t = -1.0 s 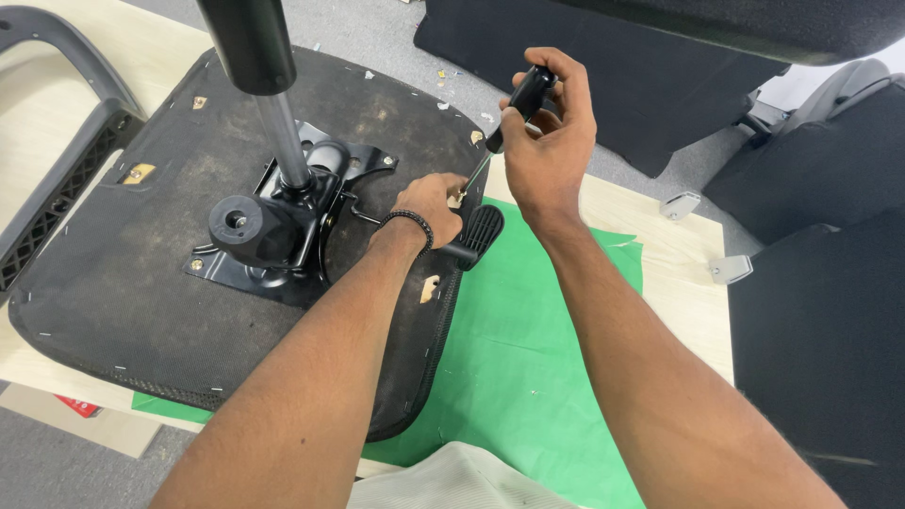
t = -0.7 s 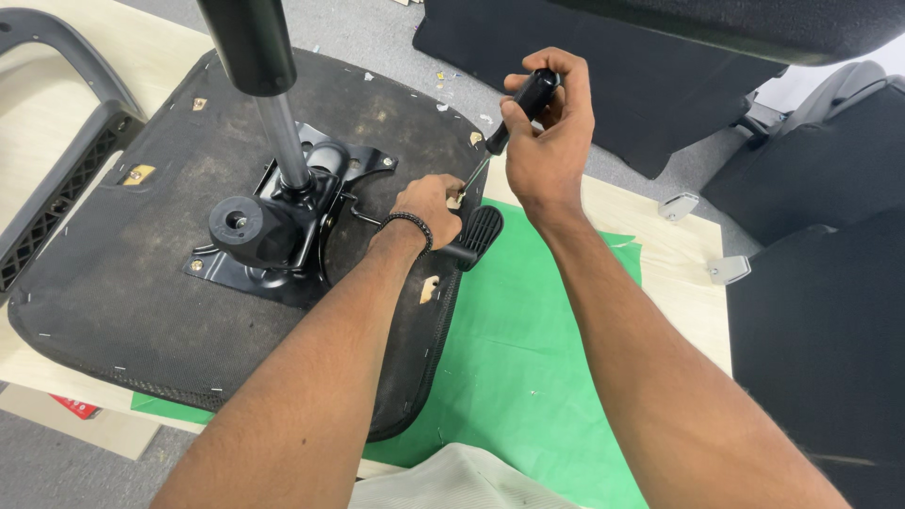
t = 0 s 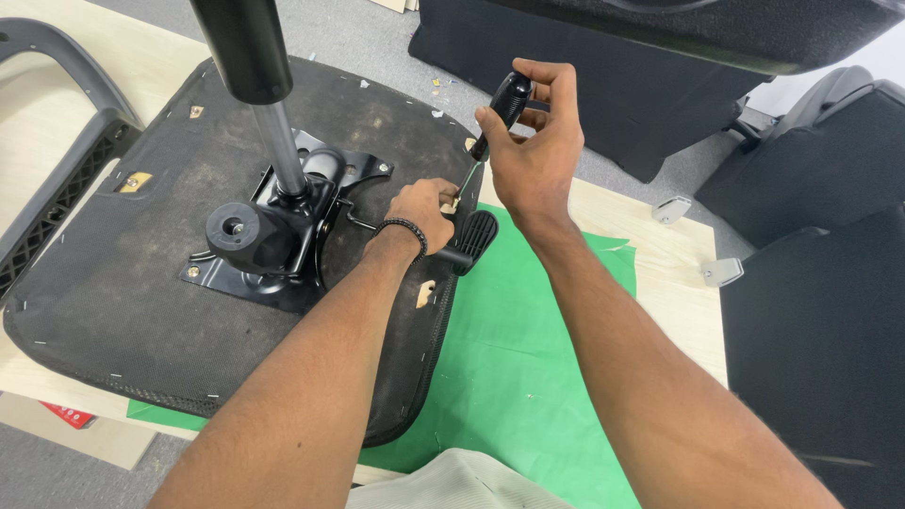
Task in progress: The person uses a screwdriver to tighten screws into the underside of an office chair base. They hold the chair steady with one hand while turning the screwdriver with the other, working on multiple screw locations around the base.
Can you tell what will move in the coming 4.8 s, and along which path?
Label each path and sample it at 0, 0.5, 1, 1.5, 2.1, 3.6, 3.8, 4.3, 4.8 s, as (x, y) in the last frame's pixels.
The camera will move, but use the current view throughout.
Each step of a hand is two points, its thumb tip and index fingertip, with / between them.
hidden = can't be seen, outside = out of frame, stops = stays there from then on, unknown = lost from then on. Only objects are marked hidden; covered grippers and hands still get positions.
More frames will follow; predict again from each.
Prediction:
black-handled screwdriver: (495, 126) (490, 130) (493, 133) (496, 135) (495, 134) (502, 136) (510, 135) stops
right hand: (483, 114)/(517, 69) (487, 118)/(498, 65) (483, 122)/(514, 78) (484, 118)/(497, 80) (499, 124)/(513, 76) (492, 125)/(506, 75) (501, 127)/(519, 76) (505, 132)/(521, 77) (512, 137)/(526, 66)

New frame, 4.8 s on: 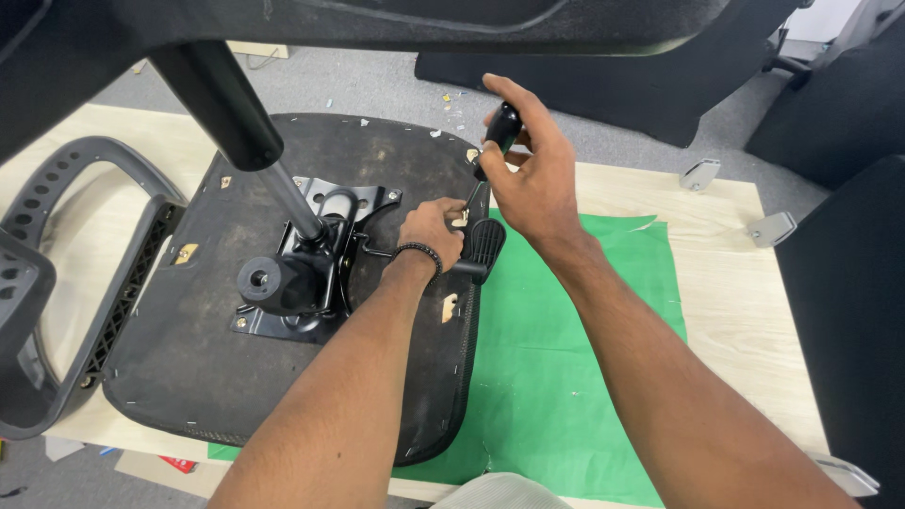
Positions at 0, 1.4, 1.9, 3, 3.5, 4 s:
black-handled screwdriver: (492, 151) (477, 142) stops
left hand: (458, 236)/(461, 203) (445, 245)/(463, 208) (442, 246)/(463, 206) (451, 237)/(467, 205) stops
right hand: (491, 149)/(488, 82) (478, 132)/(487, 74) (475, 126)/(487, 80) (466, 111)/(495, 98) (478, 112)/(469, 76) (466, 119)/(498, 106)

